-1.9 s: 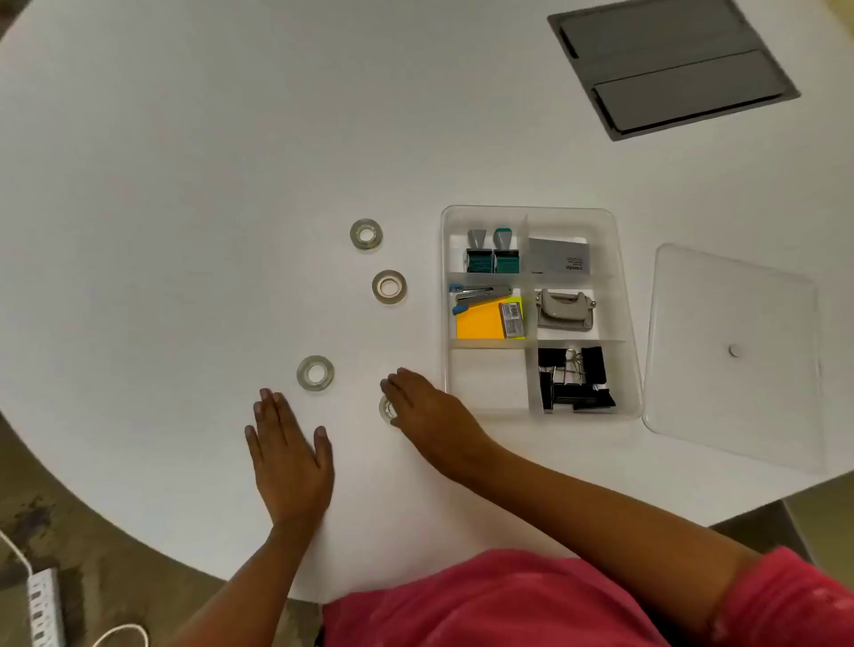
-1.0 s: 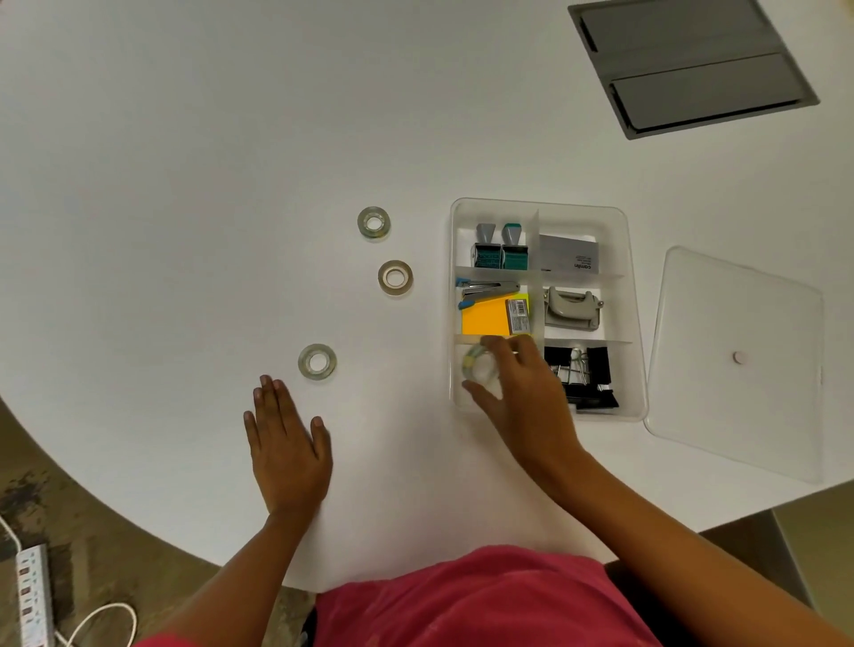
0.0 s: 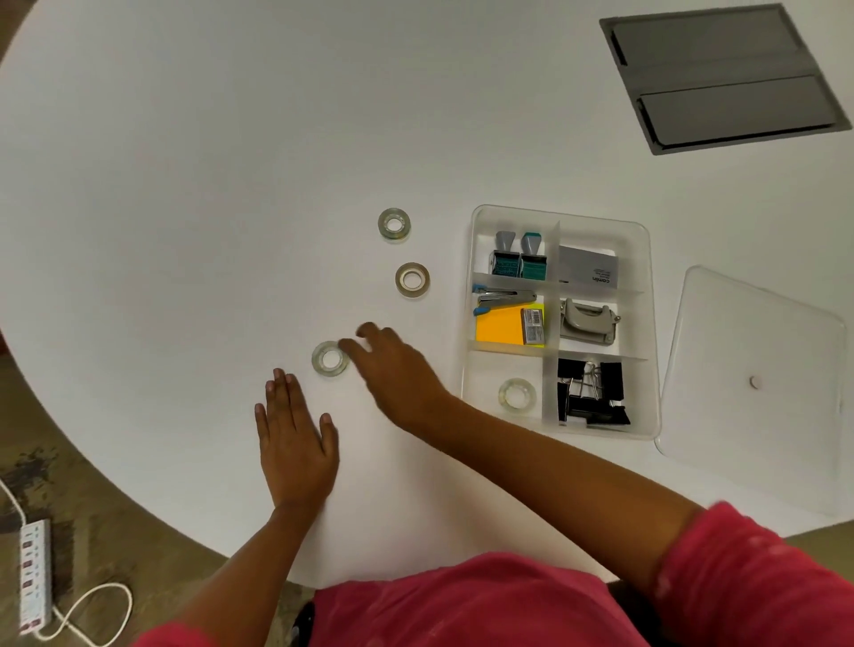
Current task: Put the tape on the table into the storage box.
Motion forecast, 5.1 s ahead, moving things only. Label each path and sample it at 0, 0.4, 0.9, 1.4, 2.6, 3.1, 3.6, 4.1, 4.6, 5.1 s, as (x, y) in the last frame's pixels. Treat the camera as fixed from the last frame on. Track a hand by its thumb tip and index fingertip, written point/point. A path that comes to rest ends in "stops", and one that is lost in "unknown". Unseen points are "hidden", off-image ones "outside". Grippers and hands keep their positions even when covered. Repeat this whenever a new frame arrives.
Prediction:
clear tape roll: (330, 358) (331, 360) (473, 371) (484, 377) hidden (482, 376) stops
tan tape roll: (412, 279) (412, 279) (412, 279) (412, 279) (416, 278) (516, 382) (517, 375) (519, 369) (519, 369) hidden
clear greenish tape roll: (394, 224) (394, 224) (394, 224) (394, 224) (394, 224) (394, 224) (394, 224) (394, 224) (390, 228) (486, 292)
right hand: (378, 374)/(347, 333) (348, 390)/(317, 358) (448, 377)/(472, 349) (471, 376)/(490, 361) (418, 298)/(406, 257) (506, 395)/(507, 361) (514, 366)/(512, 338) (406, 238)/(372, 208) (411, 239)/(385, 212) (499, 319)/(477, 269)

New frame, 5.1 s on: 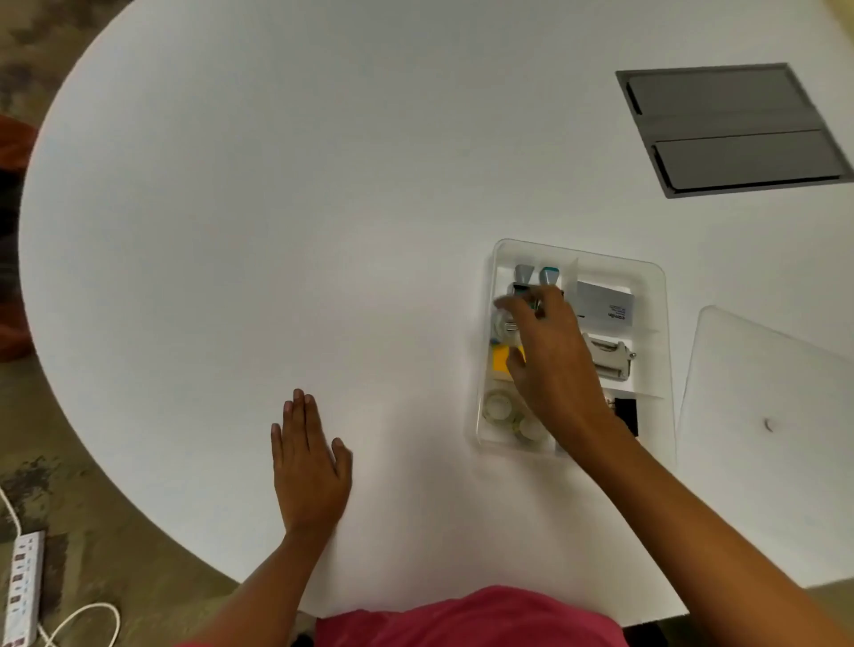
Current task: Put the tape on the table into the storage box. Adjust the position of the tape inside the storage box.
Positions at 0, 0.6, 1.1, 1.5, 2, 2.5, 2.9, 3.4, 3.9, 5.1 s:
tan tape roll: hidden hidden (535, 402) (536, 403) (545, 403) (542, 427) (539, 431) (538, 427) (542, 428) hidden
clear greenish tape roll: (507, 324) (500, 408) stops
left hand: (332, 443)/(305, 401) (329, 442)/(306, 403) (399, 419)/(384, 381) (479, 400)/(472, 396) (483, 397)/(476, 401) stops
right hand: (520, 351)/(500, 302) (502, 427)/(513, 394) (560, 410)/(553, 389) (561, 428)/(561, 415) (558, 443)/(564, 434) (539, 455)/(553, 449) (543, 422)/(534, 400) (550, 423)/(550, 417) (549, 433)/(548, 428) (513, 418)/(510, 405)

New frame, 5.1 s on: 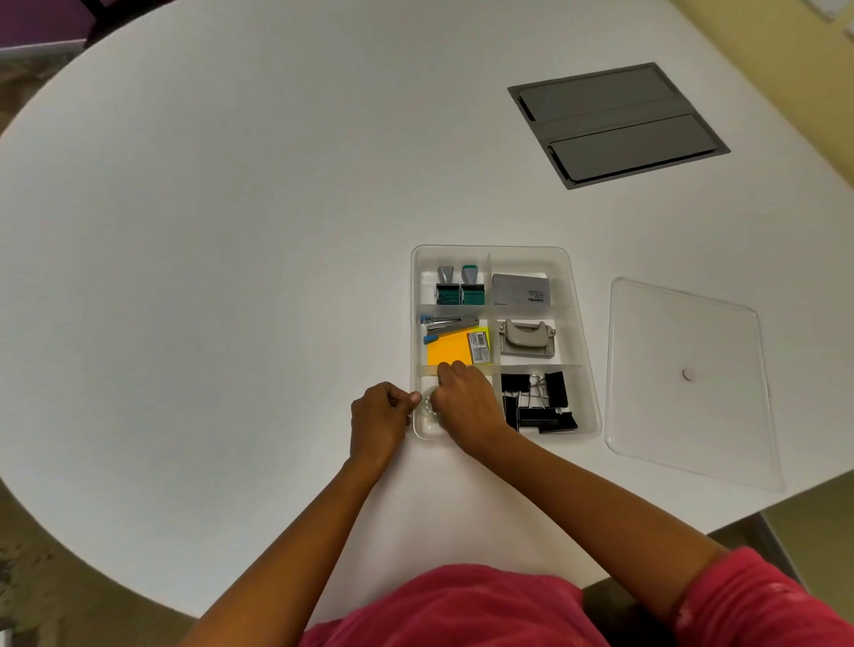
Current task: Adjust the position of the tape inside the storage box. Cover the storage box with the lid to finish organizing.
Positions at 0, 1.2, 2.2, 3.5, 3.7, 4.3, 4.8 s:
clear plastic lid with red sticker: (689, 375) (689, 375) (689, 375) (689, 375) (689, 375) (694, 380) (687, 327)
left hand: (416, 390)/(409, 402) (415, 390)/(406, 403) (413, 388)/(406, 401) (414, 390)/(404, 401) (415, 391)/(407, 405) (417, 422)/(411, 427) (418, 421)/(400, 416)
right hand: (450, 407)/(446, 397) (452, 405)/(431, 386) (464, 408)/(451, 385) (599, 396)/(593, 382) (605, 431)/(622, 424) (625, 450)/(622, 447) (664, 422)/(663, 439)

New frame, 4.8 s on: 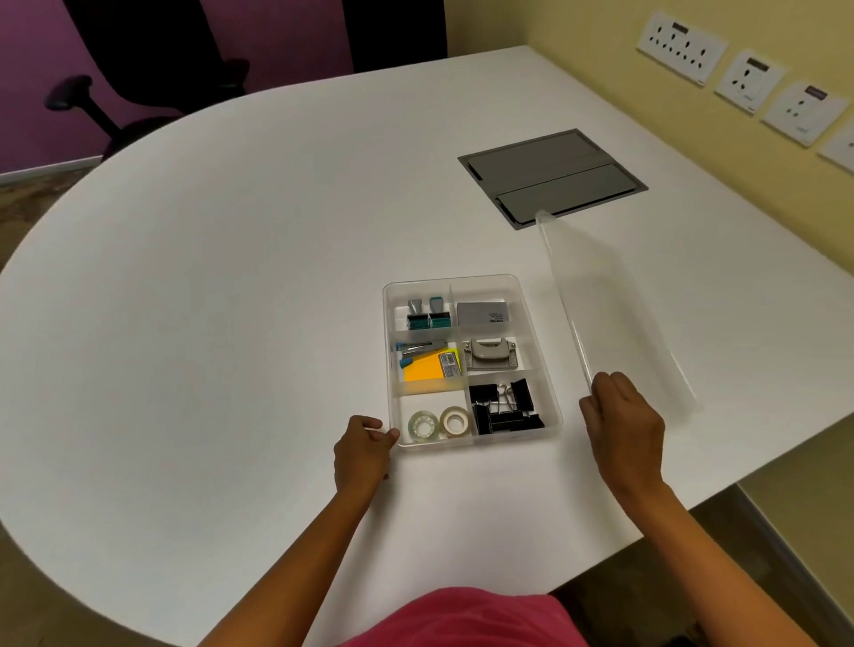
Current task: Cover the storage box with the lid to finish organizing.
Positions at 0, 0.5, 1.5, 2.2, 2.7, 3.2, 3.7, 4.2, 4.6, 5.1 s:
clear plastic lid with red sticker: (614, 320) (536, 243) (471, 343) (465, 345) (463, 347) (462, 348) (462, 349) (462, 353) (463, 360) (463, 363)
left hand: (396, 428)/(380, 427) (392, 411)/(383, 411) (390, 424)/(391, 441) (396, 419)/(388, 432) (388, 420)/(386, 432) (388, 424)/(384, 433) (386, 432)/(389, 438) (392, 349)/(383, 358) (399, 286)/(390, 299) (403, 276)/(391, 293)
right hand: (603, 397)/(600, 409) (609, 329)/(632, 373) (548, 407)/(562, 409) (554, 419)/(553, 414) (545, 420)/(555, 425) (542, 429)/(546, 437) (543, 431)/(552, 439) (528, 345)/(548, 360) (511, 274)/(521, 288) (510, 280)/(526, 283)

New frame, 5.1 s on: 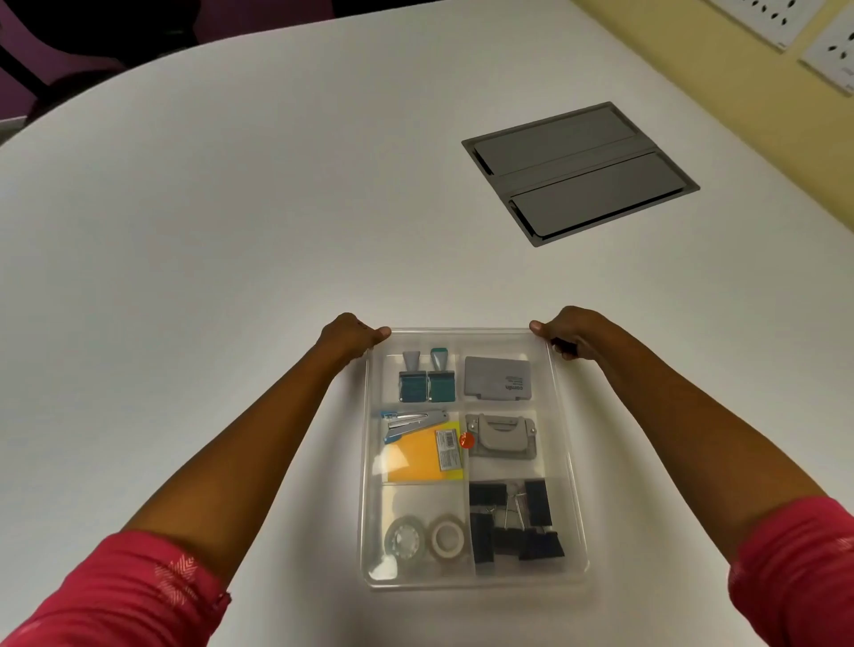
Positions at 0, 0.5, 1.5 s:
left hand: (389, 329)/(373, 350) (389, 330)/(367, 335) (412, 443)/(377, 397)
right hand: (529, 329)/(552, 340) (528, 322)/(546, 340) (520, 440)/(549, 396)

